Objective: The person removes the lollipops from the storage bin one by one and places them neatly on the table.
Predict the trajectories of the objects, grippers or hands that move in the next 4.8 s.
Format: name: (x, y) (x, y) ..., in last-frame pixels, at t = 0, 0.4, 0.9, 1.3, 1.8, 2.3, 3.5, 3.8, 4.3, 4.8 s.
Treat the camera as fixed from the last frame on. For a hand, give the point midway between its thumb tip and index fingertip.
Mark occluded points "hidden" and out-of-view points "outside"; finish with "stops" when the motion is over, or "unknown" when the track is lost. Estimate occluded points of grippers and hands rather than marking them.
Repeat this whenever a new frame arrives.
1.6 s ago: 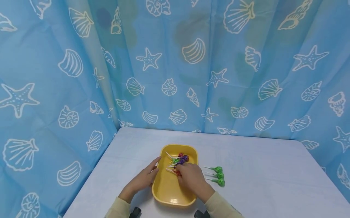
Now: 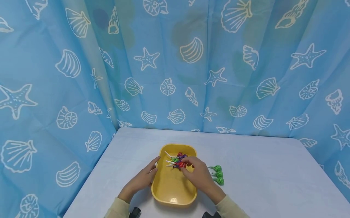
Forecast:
red lollipop: (182, 165) (186, 165) (194, 165) (200, 167) (209, 169) (212, 173) (220, 183) (221, 184) (221, 186) (221, 187)
right hand: (184, 163) (188, 163) (195, 163) (201, 164) (209, 166) (213, 170) (220, 180) (222, 181) stops

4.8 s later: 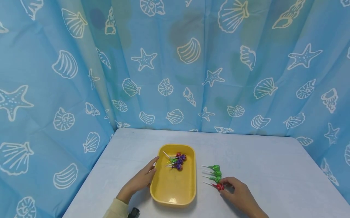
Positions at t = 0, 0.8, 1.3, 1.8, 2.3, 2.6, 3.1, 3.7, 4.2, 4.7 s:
right hand: (220, 183) (212, 174) (202, 168) (198, 166) (193, 163) (190, 162) (185, 162) (181, 164) stops

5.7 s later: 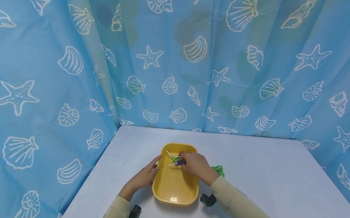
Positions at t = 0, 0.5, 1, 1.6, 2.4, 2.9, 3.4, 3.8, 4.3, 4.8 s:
purple lollipop: (182, 163) (185, 161) (188, 161) (195, 161) (202, 167) (212, 171) (221, 181) (222, 187) (223, 193) (223, 195)
right hand: (183, 162) (185, 161) (190, 160) (196, 159) (203, 164) (213, 170) (221, 178) (223, 184) (224, 190) (223, 192)

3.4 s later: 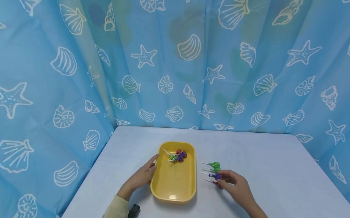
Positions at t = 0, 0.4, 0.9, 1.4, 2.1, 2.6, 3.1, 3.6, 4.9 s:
purple lollipop: (217, 177) (219, 183) (220, 189) (220, 191) stops
right hand: (218, 174) (219, 180) (221, 186) (220, 188) (220, 182) (210, 170) (200, 162) (190, 157) (182, 155)

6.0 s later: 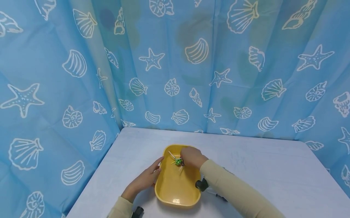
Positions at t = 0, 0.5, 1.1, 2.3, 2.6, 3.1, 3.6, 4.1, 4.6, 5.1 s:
purple lollipop: hidden hidden (182, 162) (187, 158) (189, 157) (194, 157) (200, 160) (206, 163) (214, 166) (225, 170)
right hand: (188, 159) (187, 160) (186, 161) (188, 157) (190, 157) (194, 157) (200, 159) (206, 161) (214, 164) (225, 167)

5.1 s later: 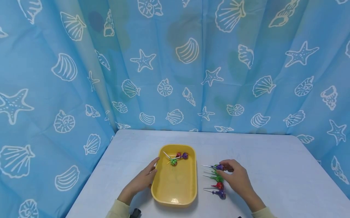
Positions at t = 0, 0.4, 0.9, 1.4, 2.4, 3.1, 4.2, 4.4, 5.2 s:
purple lollipop: (220, 167) (228, 168) (235, 170) (238, 171) stops
right hand: (219, 164) (227, 166) (234, 168) (237, 169) (237, 164) (221, 157) (192, 154) (190, 153) (186, 154)

